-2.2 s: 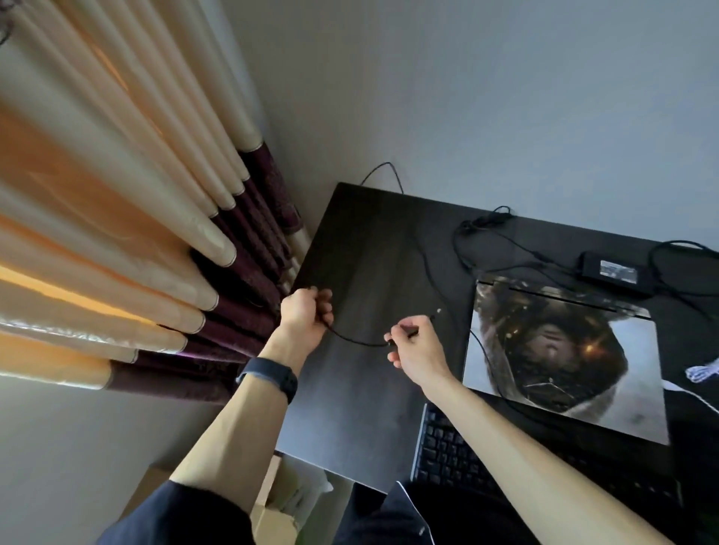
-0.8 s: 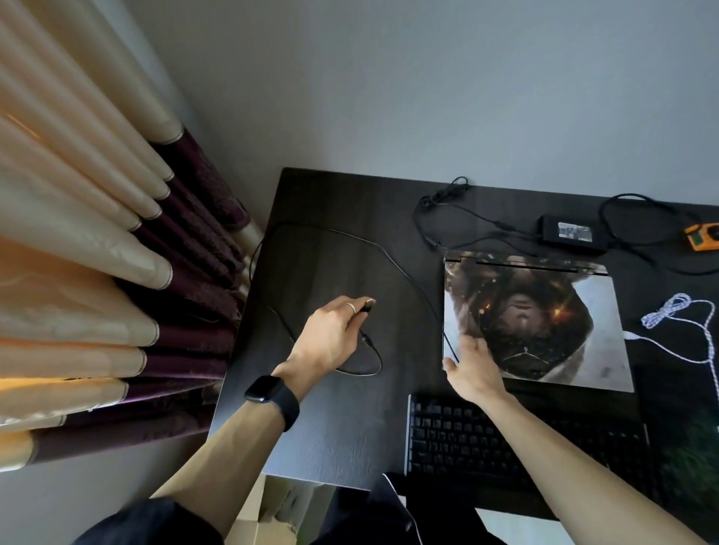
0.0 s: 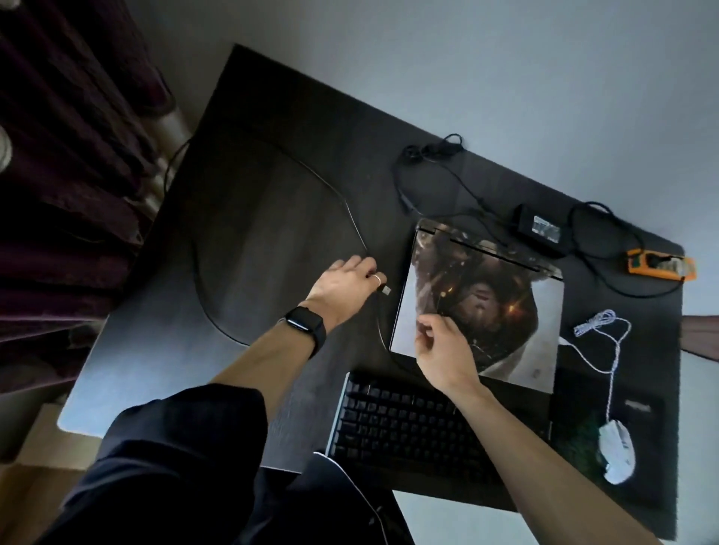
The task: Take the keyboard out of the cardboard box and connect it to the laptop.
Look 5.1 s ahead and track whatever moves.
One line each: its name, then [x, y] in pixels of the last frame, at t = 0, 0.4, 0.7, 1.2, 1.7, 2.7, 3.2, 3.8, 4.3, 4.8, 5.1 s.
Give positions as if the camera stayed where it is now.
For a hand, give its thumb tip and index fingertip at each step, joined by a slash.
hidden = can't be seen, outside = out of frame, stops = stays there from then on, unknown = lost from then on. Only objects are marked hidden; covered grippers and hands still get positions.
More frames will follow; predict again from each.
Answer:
black keyboard cable with USB plug: [382, 288] [398, 290] [391, 291] [391, 294] [392, 291] stops
left hand: [362, 282]/[384, 268] [387, 295]/[395, 281] [379, 289]/[385, 279] [381, 292]/[386, 282] [381, 289]/[386, 280] [381, 286]/[390, 277] [387, 284]/[390, 280] [386, 289]/[390, 282] [387, 290]/[389, 278] [383, 283]/[385, 281] [380, 284]/[383, 279]
right hand: [420, 336]/[417, 322] [424, 293]/[422, 267] [422, 277]/[421, 262] stops

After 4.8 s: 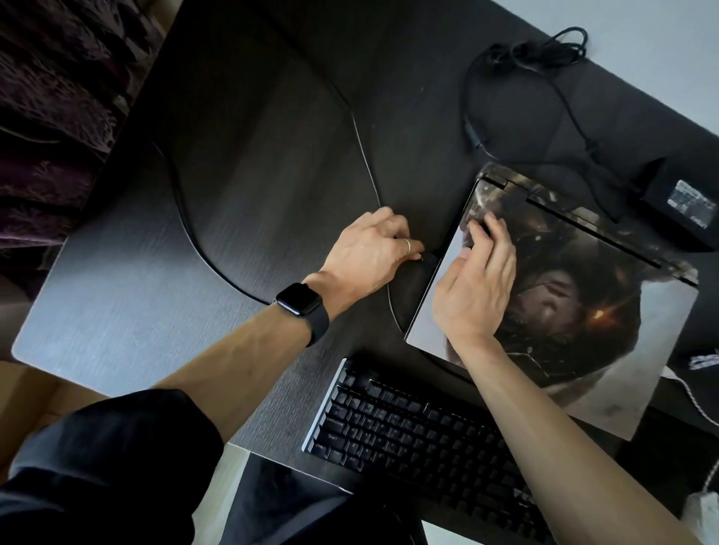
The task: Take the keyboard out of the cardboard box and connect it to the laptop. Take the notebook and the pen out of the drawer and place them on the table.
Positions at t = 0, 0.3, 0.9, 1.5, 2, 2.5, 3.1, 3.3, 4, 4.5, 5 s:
left hand: [414, 250]/[418, 247] [410, 250]/[415, 244] [407, 271]/[415, 237] [315, 274]/[352, 230] [356, 321]/[375, 271] outside unknown
right hand: [476, 252]/[478, 228] [476, 252]/[479, 227] [474, 258]/[477, 229] [445, 352]/[461, 315] [450, 410]/[482, 375] outside unknown

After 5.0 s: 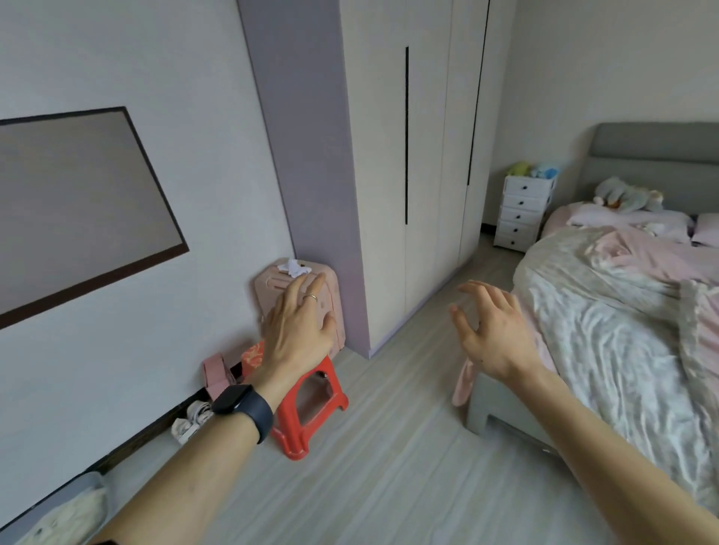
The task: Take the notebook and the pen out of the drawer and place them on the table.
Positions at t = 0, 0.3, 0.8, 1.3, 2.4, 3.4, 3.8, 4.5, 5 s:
left hand: [328, 316]/[319, 277] [357, 241]/[351, 216] [413, 193]/[412, 175] [446, 169]/[444, 156] [503, 165]/[502, 163] [526, 165]/[524, 169] [523, 176]/[519, 181] [525, 187]/[524, 188] [517, 196]/[516, 198]
right hand: [454, 308]/[461, 291] [439, 237]/[446, 229] [465, 190]/[472, 186] [492, 165]/[496, 164] [530, 163]/[530, 165] [540, 162]/[542, 166] [537, 177]/[542, 176] [539, 180]/[543, 179] [535, 184]/[542, 179]

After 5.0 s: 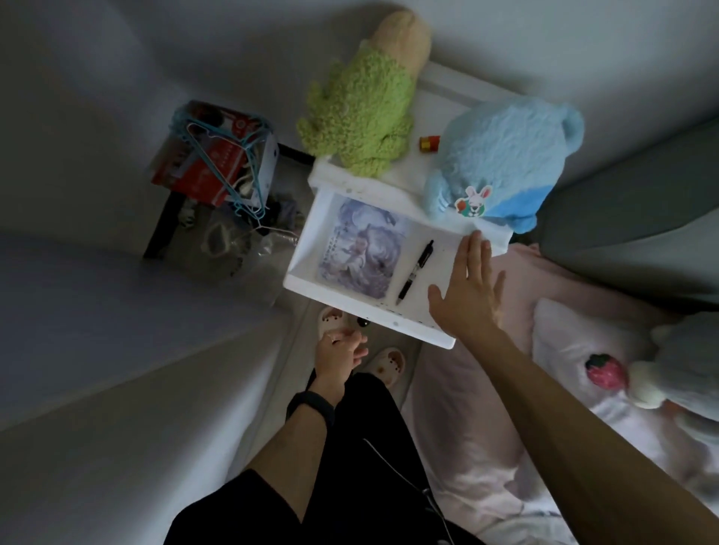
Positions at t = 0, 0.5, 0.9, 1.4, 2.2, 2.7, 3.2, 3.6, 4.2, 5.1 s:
white plastic drawer: [388, 270] [389, 270] [389, 270] [389, 270] [389, 270] [402, 269] [397, 257] [395, 232] [416, 226] hidden
purple illustrated notebook: [364, 248] [364, 248] [366, 249] [371, 252] [355, 276] [303, 328] [257, 235] [259, 243] [297, 328] outside
black pen: [415, 272] [415, 272] [415, 272] [423, 271] [393, 362] [387, 331] [362, 314] [373, 255] [384, 295] outside
left hand: [361, 333]/[359, 336] [327, 286]/[327, 291] [368, 259]/[341, 242] [369, 253]/[335, 232] [345, 269]/[337, 273] [297, 334]/[285, 335] [241, 253]/[236, 257] [244, 254]/[239, 265] [280, 347]/[278, 360] outside
right hand: [434, 285]/[472, 239] [406, 301]/[419, 282] [418, 265]/[435, 273] [424, 262]/[428, 277] [389, 362]/[391, 360] [390, 345]/[393, 333] [364, 323]/[368, 311] [373, 261]/[381, 265] [371, 294]/[382, 292] outside

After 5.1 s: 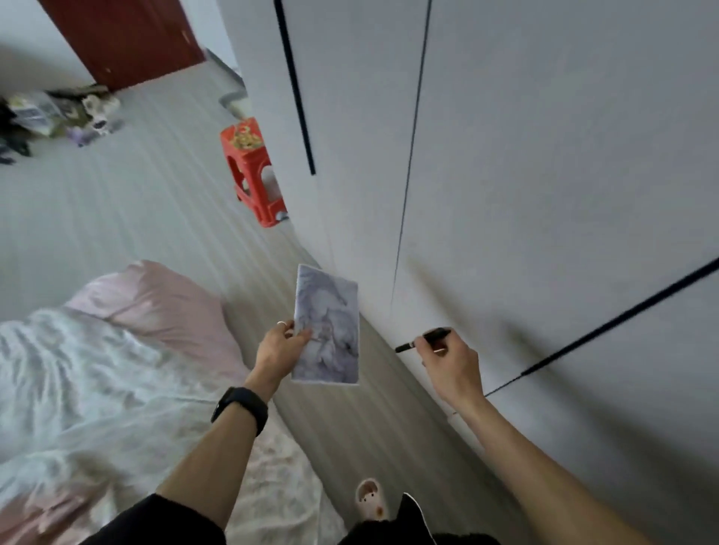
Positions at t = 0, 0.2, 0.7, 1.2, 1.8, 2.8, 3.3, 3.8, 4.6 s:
purple illustrated notebook: [327, 327] [272, 264] [146, 205] [65, 166] [15, 82] outside outside outside outside
black pen: [424, 340] [354, 260] [214, 153] [129, 108] [60, 43] outside outside outside outside
left hand: [310, 327]/[302, 330] [255, 273]/[256, 277] [131, 215]/[136, 225] [49, 169]/[55, 177] outside/[5, 91] outside outside outside outside
right hand: [417, 339]/[421, 344] [349, 258]/[355, 264] [211, 153]/[217, 159] [126, 106]/[133, 111] [58, 42]/[64, 47] outside outside outside outside

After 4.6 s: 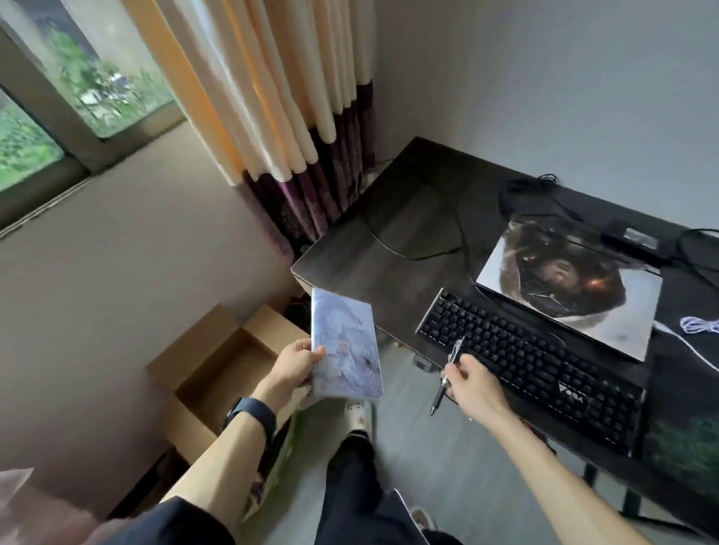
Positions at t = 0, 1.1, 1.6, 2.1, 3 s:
purple illustrated notebook: [345, 345] [392, 247] [380, 252] [375, 254] [375, 250]
black pen: [447, 376] [416, 268] [410, 268] [402, 269] [399, 267]
left hand: [323, 349]/[327, 353] [371, 239]/[367, 241] [359, 244]/[357, 243] [353, 245]/[351, 244] [349, 255]/[360, 236]
right hand: [448, 369]/[450, 381] [419, 265]/[424, 267] [412, 260]/[417, 268] [406, 262]/[411, 268] [403, 265]/[411, 268]

